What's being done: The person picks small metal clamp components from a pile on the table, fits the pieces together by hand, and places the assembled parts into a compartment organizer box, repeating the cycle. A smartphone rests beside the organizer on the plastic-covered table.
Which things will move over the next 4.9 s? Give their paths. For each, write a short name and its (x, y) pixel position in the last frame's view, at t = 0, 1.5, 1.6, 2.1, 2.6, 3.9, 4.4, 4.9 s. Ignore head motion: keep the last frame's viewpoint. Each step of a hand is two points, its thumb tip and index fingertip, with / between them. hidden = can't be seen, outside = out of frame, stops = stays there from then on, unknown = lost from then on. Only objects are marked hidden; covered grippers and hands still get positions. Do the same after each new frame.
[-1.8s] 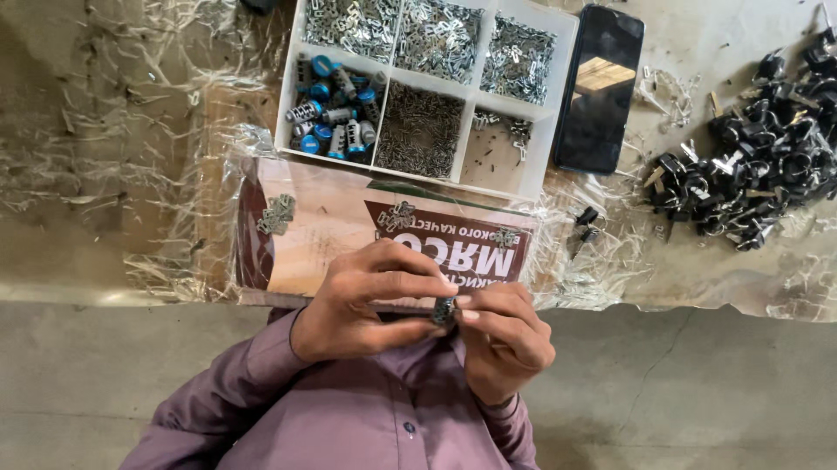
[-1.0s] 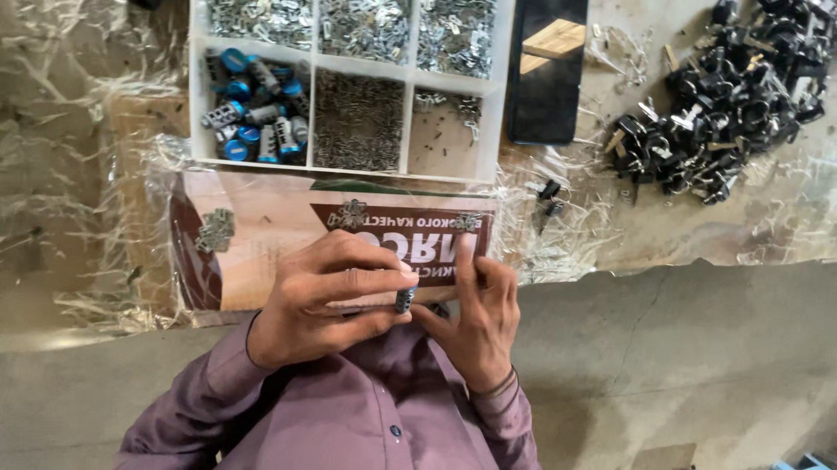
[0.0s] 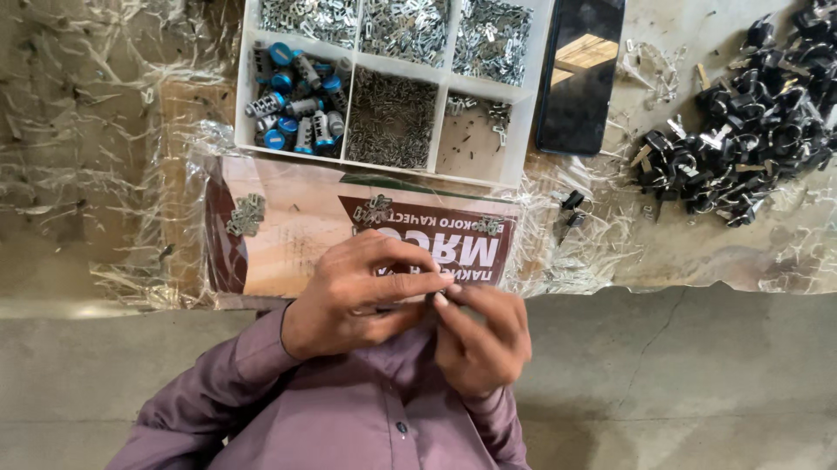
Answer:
blue-capped lock cylinder: (433, 299) (423, 301) (415, 297) (406, 294) (405, 300) (267, 278) (335, 301) (343, 296)
left hand: (418, 310)/(444, 280) (413, 326)/(426, 282) (408, 321)/(417, 275) (397, 317)/(407, 272) (396, 318)/(406, 277) (271, 299)/(252, 256) (330, 326)/(327, 278) (336, 314)/(337, 274)
right hand: (448, 307)/(449, 303) (441, 319)/(442, 307) (428, 325)/(431, 309) (436, 289)/(445, 292) (422, 300)/(431, 293) (322, 310)/(315, 281) (385, 293)/(388, 283) (367, 296)/(374, 294)

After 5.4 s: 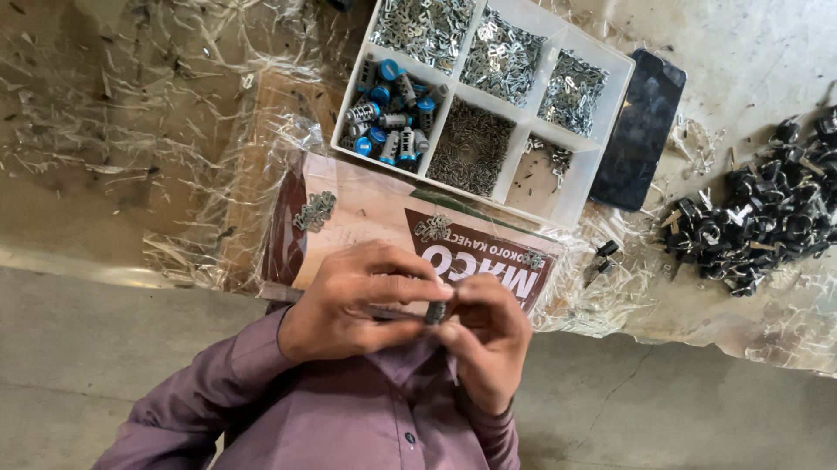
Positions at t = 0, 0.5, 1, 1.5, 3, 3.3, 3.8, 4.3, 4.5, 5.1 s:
blue-capped lock cylinder: (435, 311) (422, 290) (455, 315) (460, 334) (486, 311) (471, 313) (460, 314) (454, 307) (457, 312) hidden
black-headed key set: (603, 256) (603, 256) (603, 256) (603, 256) (505, 315) (495, 317) (490, 312) (468, 305) (463, 305) hidden
left hand: (424, 329)/(444, 291) (413, 304)/(423, 267) (436, 339)/(454, 296) (446, 352)/(463, 310) (471, 315)/(487, 296) (456, 319)/(474, 302) (443, 319)/(461, 304) (447, 320)/(449, 288) (446, 320)/(454, 297) (419, 260)/(411, 233)
right hand: (443, 320)/(460, 296) (410, 316)/(432, 265) (487, 340)/(491, 335) (469, 334)/(479, 330) (523, 322)/(541, 308) (505, 328)/(522, 313) (498, 321)/(520, 311) (479, 312)/(492, 296) (478, 316)/(480, 302) (653, 253)/(672, 214)

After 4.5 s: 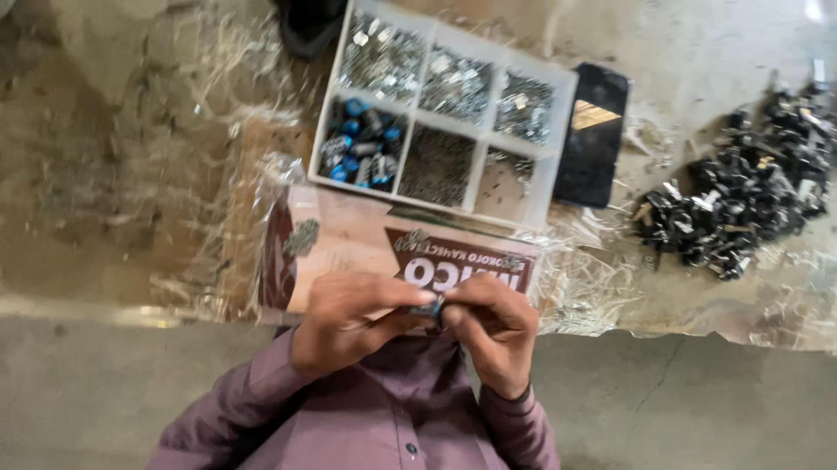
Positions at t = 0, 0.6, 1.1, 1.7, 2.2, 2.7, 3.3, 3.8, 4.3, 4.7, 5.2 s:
blue-capped lock cylinder: hidden hidden hidden hidden (428, 132) (415, 123) (401, 113) (415, 125) (416, 130) (415, 130) (423, 136)
black-headed key set: hidden hidden hidden (614, 266) (593, 253) stops
left hand: (416, 316)/(418, 293) (387, 265)/(376, 240) (422, 260)/(414, 231) (384, 145)/(396, 120) (401, 178)/(440, 144) (456, 258)/(467, 211) (407, 141)/(396, 76) (416, 151)/(405, 94) (417, 155)/(407, 98) (418, 155)/(408, 99) (422, 159)/(420, 103)
right hand: (449, 312)/(449, 298) (591, 236)/(603, 200) (750, 149)/(757, 147) (621, 272)/(623, 258) (614, 284)/(628, 258) (479, 228)/(476, 221) (459, 111)/(462, 90) (444, 142)/(439, 141) (446, 137)/(442, 140) (442, 136)/(439, 131) (449, 142)/(445, 140)

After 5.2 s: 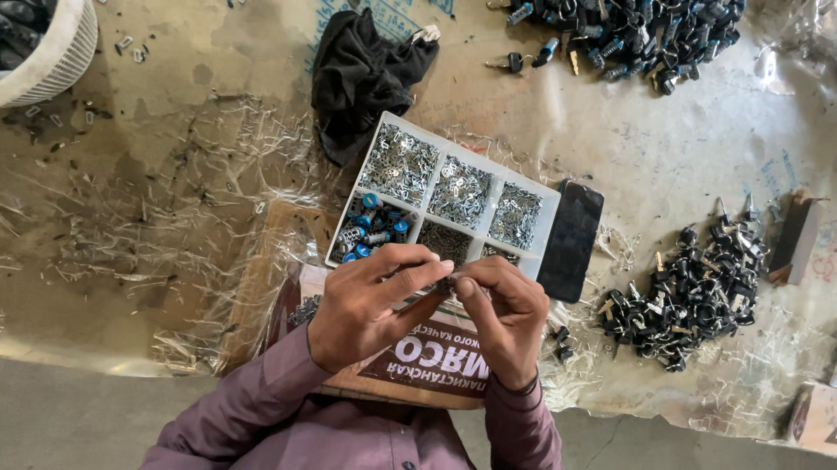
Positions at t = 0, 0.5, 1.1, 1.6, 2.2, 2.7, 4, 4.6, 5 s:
blue-capped lock cylinder: (445, 285) (444, 284) (446, 292) (448, 296) (448, 295) (445, 297) (431, 302) (423, 302) (416, 300)
left hand: (440, 297)/(448, 264) (440, 298)/(448, 265) (437, 304)/(445, 270) (444, 310)/(455, 284) (441, 313)/(449, 276) (438, 309)/(453, 279) (426, 315)/(433, 282) (420, 318)/(423, 283) (415, 312)/(416, 280)
right hand: (462, 281)/(459, 278) (460, 279)/(459, 272) (457, 289)/(453, 286) (455, 297)/(454, 289) (478, 283)/(469, 284) (458, 290)/(463, 284) (462, 296)/(462, 290) (446, 303)/(458, 290) (441, 273)/(457, 251)

